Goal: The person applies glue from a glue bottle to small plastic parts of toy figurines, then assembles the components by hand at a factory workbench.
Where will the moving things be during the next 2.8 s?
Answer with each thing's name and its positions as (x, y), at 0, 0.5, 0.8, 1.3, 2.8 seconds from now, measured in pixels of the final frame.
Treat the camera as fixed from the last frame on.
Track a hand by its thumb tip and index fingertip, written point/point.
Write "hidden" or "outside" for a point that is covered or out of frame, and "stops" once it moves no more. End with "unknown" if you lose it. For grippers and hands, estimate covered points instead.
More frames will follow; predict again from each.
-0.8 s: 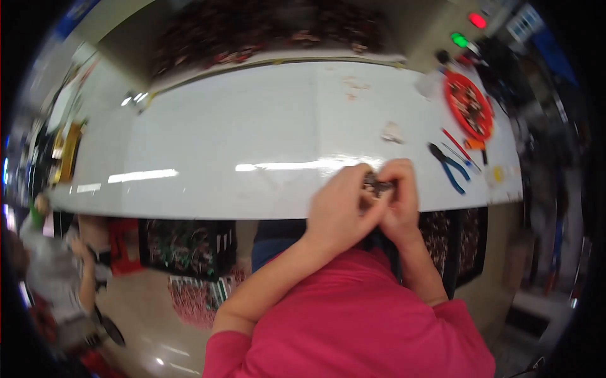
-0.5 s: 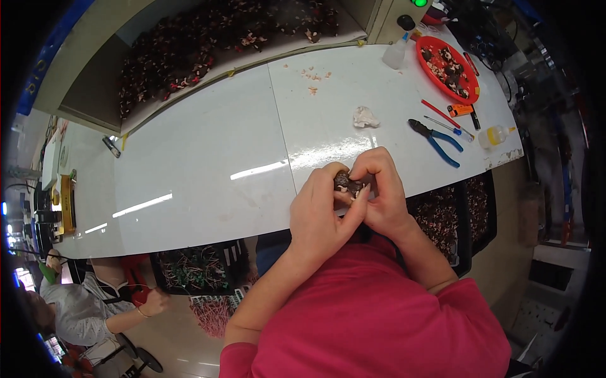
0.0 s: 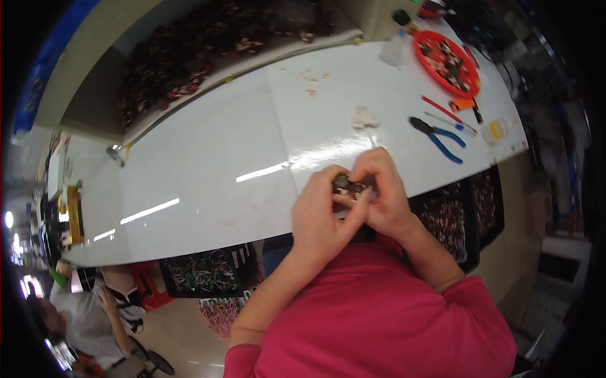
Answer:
small dark brown toy figurine: (349, 187) (351, 197) (359, 188) (361, 186) (363, 183)
left hand: (364, 194)/(343, 174) (358, 211)/(335, 195) (362, 212)/(337, 198) (363, 215)/(340, 207) (363, 217)/(342, 210)
right hand: (345, 198)/(358, 177) (344, 199)/(356, 177) (356, 189)/(364, 162) (357, 182)/(365, 164) (364, 178)/(369, 149)

